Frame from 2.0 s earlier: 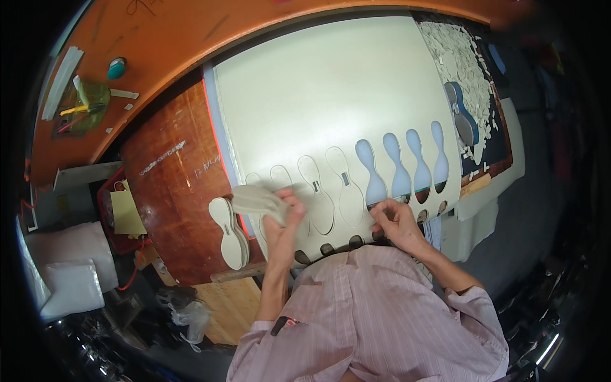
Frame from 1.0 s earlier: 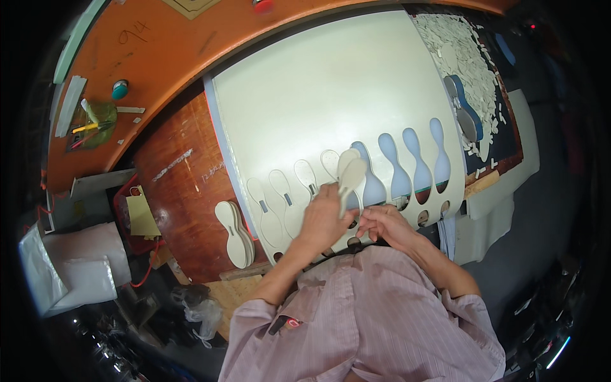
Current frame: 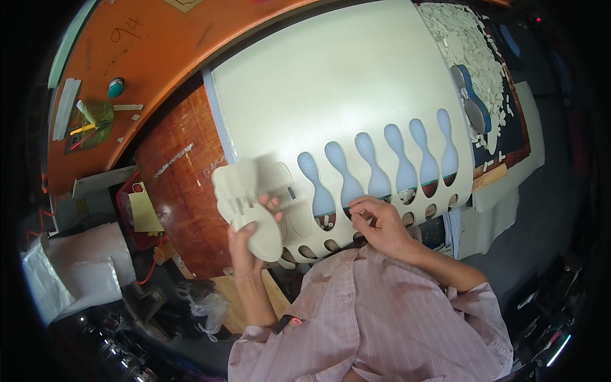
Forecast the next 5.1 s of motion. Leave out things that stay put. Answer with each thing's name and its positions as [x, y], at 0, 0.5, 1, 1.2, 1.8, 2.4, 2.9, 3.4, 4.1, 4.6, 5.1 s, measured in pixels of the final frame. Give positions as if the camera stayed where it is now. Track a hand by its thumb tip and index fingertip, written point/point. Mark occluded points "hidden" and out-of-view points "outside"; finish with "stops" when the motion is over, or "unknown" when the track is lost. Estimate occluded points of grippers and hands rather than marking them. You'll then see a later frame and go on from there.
stack of cream insole cutouts: [248, 208] [281, 192] [208, 230] [256, 205] [235, 233] [309, 249] [299, 261] [207, 246] [223, 241] stops
large cream sheet with cutouts: [334, 122] [335, 127] [338, 132] [339, 133] [316, 149] [316, 149] [316, 149] [316, 149] [316, 149] [355, 122] [358, 111]
left hand: [259, 222]/[258, 197] [304, 210]/[286, 204] [229, 226]/[225, 214] [272, 218]/[259, 213] [254, 244]/[254, 223] [326, 260]/[329, 248] [314, 268]/[315, 258] [223, 254]/[214, 246] [226, 244]/[218, 238] [264, 212]/[258, 209] [247, 181]/[238, 171]
right hand: [348, 217]/[347, 219] [313, 224]/[311, 233] [300, 242]/[300, 244] [283, 236]/[283, 244] [268, 220]/[266, 183] [292, 230]/[287, 217] [281, 239]/[279, 236] [269, 234]/[267, 219] [399, 201]/[399, 193] [473, 161]/[473, 161] [453, 91]/[457, 87]

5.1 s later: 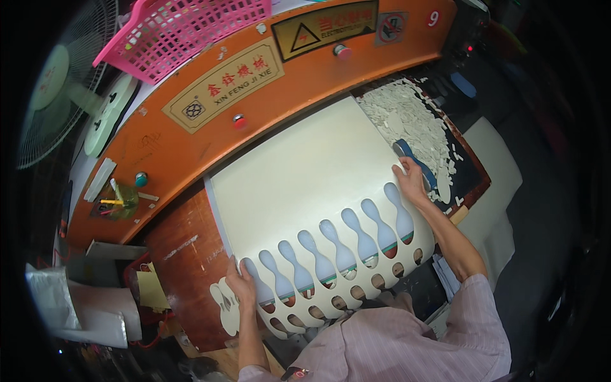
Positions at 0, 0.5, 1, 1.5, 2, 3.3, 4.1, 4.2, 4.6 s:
large cream sheet with cutouts: [310, 205] [306, 227] [305, 234] [317, 220] [295, 203] [277, 210] [274, 187] [271, 180] [271, 167]
blue sole-shaped cutting die: [416, 164] [416, 164] [416, 164] [419, 166] [371, 153] [195, 230] [180, 199] stops
reddish-brown sliding press table: [186, 267] [186, 267] [186, 267] [186, 267] [186, 267] [186, 267] [170, 247] [169, 245] [159, 234]
left hand: [238, 265]/[232, 258] [247, 286]/[242, 277] [256, 298]/[252, 289] [253, 291]/[248, 284] [266, 282]/[268, 282] [261, 283]/[262, 288] [245, 245]/[244, 248] [239, 235]/[239, 238] [225, 206]/[229, 214]
right hand: [389, 165]/[393, 160] [405, 180]/[407, 185] [405, 187]/[411, 194] [427, 180]/[429, 177] [382, 176]/[395, 154] [224, 248]/[219, 223] [261, 167]/[263, 157] [307, 111]/[307, 113] [332, 70]/[335, 74]

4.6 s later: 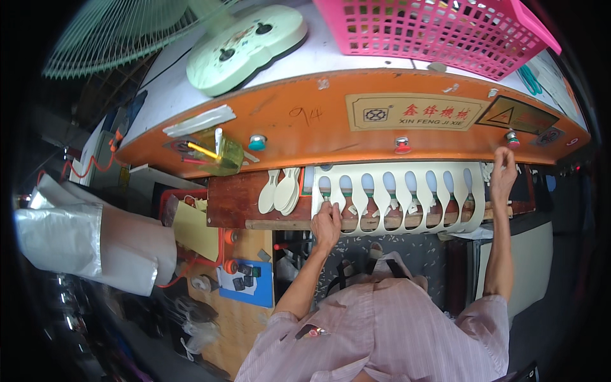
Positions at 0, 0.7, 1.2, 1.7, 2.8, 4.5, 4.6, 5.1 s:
large cream sheet with cutouts: [396, 191] [395, 196] [388, 216] [388, 216] [389, 217] [396, 194] [397, 195] [391, 226]
blue sole-shaped cutting die: [314, 197] [314, 197] [314, 197] [323, 202] [346, 208] [349, 174] [349, 174] [350, 211]
reddish-brown sliding press table: [243, 194] [243, 204] [259, 213] [259, 213] [259, 213] [250, 203] [249, 204] [262, 220]
left hand: [337, 206]/[335, 213] [334, 209]/[331, 215] [311, 224]/[311, 213] [323, 234]/[322, 221] [329, 266]/[327, 258] [337, 215]/[329, 207] [337, 219]/[329, 211] [358, 235]/[339, 213]
right hand: [498, 152]/[496, 154] [398, 219]/[403, 210] [331, 223]/[341, 202] [329, 232]/[336, 205] [343, 230]/[357, 208] [435, 217]/[438, 214] [434, 221]/[437, 218] [354, 217]/[356, 202]

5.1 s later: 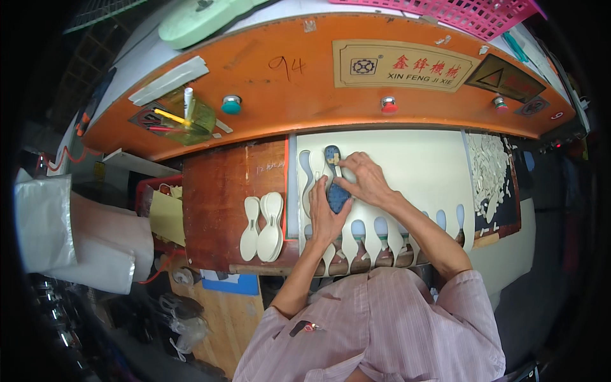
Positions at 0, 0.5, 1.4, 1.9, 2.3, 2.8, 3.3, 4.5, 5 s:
large cream sheet with cutouts: [384, 196] [384, 196] [384, 196] [384, 196] [384, 196] [385, 173] [386, 153] [381, 187] [381, 187]
blue sole-shaped cutting die: [335, 179] [336, 195] [337, 197] [378, 174] [362, 172] [377, 156] [377, 156] [377, 156] [394, 143]
reddish-brown sliding press table: [232, 196] [232, 196] [232, 196] [232, 196] [232, 196] [224, 183] [210, 172] [226, 194] [226, 194]
left hand: [348, 203]/[324, 179] [351, 220]/[329, 196] [322, 216]/[323, 206] [335, 216]/[330, 201] [331, 230]/[330, 222] [345, 214]/[337, 205] [354, 165]/[341, 159] [338, 195]/[338, 181] [360, 188]/[357, 169]
right hand: [342, 183]/[343, 165] [341, 199]/[342, 185] [332, 230]/[345, 196] [371, 214]/[384, 182] [353, 207]/[369, 177] [462, 137]/[461, 135] [490, 141]/[491, 143] [360, 200]/[383, 165] [388, 175]/[389, 157]

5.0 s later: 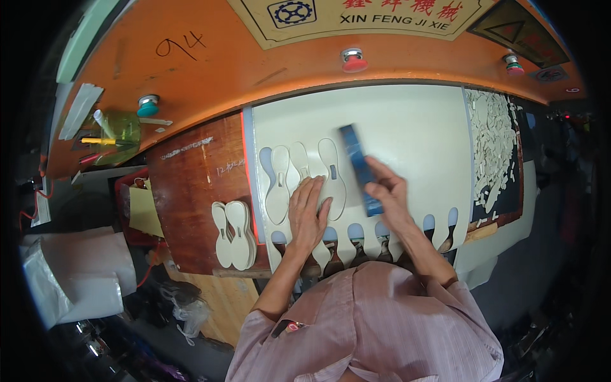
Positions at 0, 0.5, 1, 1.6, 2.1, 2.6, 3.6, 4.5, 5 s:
large cream sheet with cutouts: [363, 174] [363, 174] [352, 157] [354, 138] [356, 145] [362, 178] [362, 178] [362, 178] [358, 164]
blue sole-shaped cutting die: [360, 170] [368, 178] [365, 140] [365, 140] [365, 140] [367, 176] [496, 204] [408, 170] [443, 134]
reddish-brown sliding press table: [200, 191] [200, 191] [182, 189] [159, 185] [179, 187] [191, 201] [191, 201] [191, 201] [184, 200]
left hand: [328, 200]/[321, 178] [327, 249]/[323, 243] [334, 208]/[319, 196] [344, 162]/[322, 147] [341, 186]/[324, 174] [340, 192]/[342, 176] [359, 195]/[352, 179] [351, 206]/[347, 192] [345, 222]/[331, 214]
right hand: [360, 190]/[364, 160] [352, 199]/[372, 167] [501, 118]/[499, 118] [451, 167]/[456, 153] [419, 193]/[427, 181] [346, 201]/[367, 161] [496, 208]/[485, 196] [382, 201]/[404, 174] [422, 154]/[439, 133]

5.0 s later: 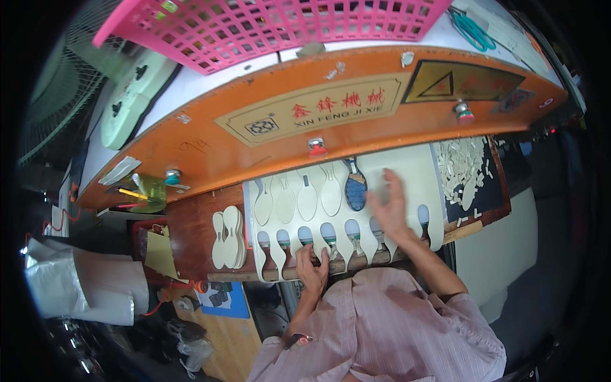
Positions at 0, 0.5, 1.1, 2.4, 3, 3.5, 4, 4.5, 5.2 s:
large cream sheet with cutouts: [342, 205] [344, 187] [342, 191] [351, 208] [351, 208] [345, 191] [358, 180] [350, 199] [360, 211]
blue sole-shaped cutting die: [355, 183] [355, 183] hidden [397, 200] [378, 177] [370, 160] [370, 160] [370, 160] [386, 208]
reddish-brown sliding press table: [200, 232] [188, 220] [190, 235] [228, 221] [206, 235] [195, 224] [194, 220] [205, 238] [232, 225]
left hand: [324, 249]/[312, 242] [314, 204]/[308, 201] [313, 212]/[306, 210] [360, 227]/[354, 210] [346, 260]/[339, 253] [338, 204]/[329, 199] [337, 191]/[328, 187] [339, 218]/[332, 212] [381, 221]/[380, 207]
right hand: [376, 188]/[389, 169] [461, 150]/[461, 151] [443, 191]/[442, 196] [392, 223]/[402, 194] [376, 200]/[391, 177] [465, 130]/[464, 131] [420, 191]/[428, 177] [412, 217]/[418, 207] [387, 229]/[396, 200]

